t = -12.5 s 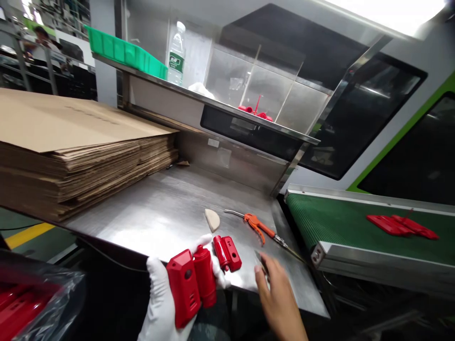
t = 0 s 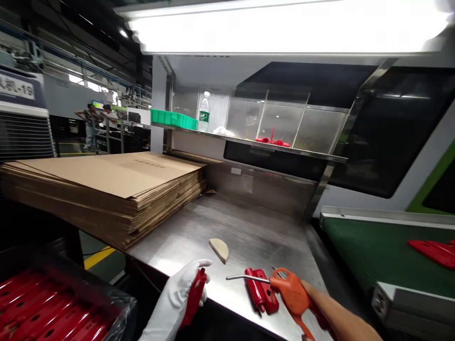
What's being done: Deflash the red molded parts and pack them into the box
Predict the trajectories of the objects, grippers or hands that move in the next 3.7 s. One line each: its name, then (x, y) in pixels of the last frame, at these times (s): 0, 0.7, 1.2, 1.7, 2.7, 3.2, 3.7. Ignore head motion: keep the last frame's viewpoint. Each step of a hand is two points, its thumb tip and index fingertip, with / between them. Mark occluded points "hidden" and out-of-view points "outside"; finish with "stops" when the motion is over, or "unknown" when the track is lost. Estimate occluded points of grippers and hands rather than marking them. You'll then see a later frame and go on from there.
red molded plastic part: hidden (207, 300) outside hidden hidden hidden hidden
red molded plastic part: (261, 291) (261, 291) (261, 291) (261, 291) (261, 291) (250, 303) outside
slim deburring knife: hidden (297, 291) (297, 291) (297, 291) (297, 291) (297, 291) (288, 282)
orange air blow gun: (290, 290) (286, 249) (288, 253) stops
right hand: (287, 300)/(277, 289) (287, 258)/(287, 245) outside/(175, 339) outside outside (244, 313)/(248, 291) (287, 276)/(292, 281)

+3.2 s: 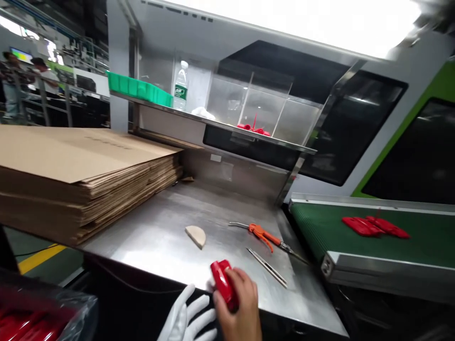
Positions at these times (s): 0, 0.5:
red molded plastic part: (224, 283) (211, 331)
slim deburring knife: (267, 267) (259, 260)
right hand: (218, 293)/(223, 273) (259, 255)/(263, 259)

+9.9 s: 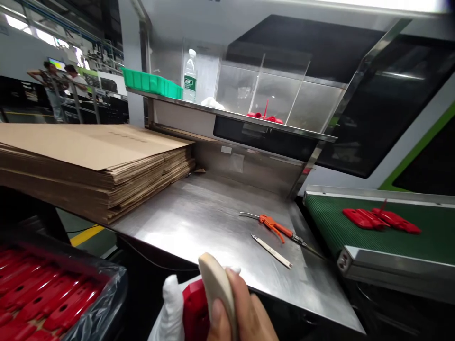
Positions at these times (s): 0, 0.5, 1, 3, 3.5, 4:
red molded plastic part: hidden (210, 304) (203, 286) (189, 247) (180, 245) (193, 262)
beige half-round pad: hidden hidden (260, 282) (230, 220) stops
orange air blow gun: (272, 225) (272, 225) (272, 225) hidden hidden (269, 250)

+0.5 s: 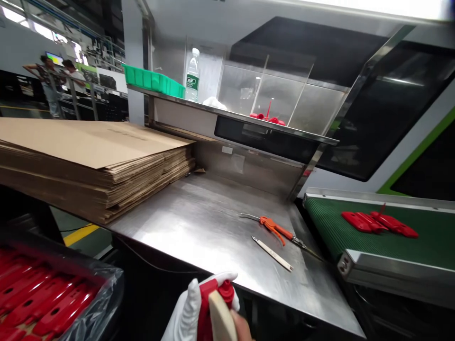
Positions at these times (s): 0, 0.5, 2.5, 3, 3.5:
red molded plastic part: (211, 303) (203, 285) (188, 246) (179, 244) (194, 261)
beige half-round pad: hidden (261, 280) (230, 218) stops
orange air blow gun: (272, 227) (272, 227) hidden hidden (270, 248)
left hand: (205, 275)/(224, 273) (179, 254)/(220, 254) (169, 224)/(181, 218) (167, 224)/(180, 210) (206, 230)/(216, 237)

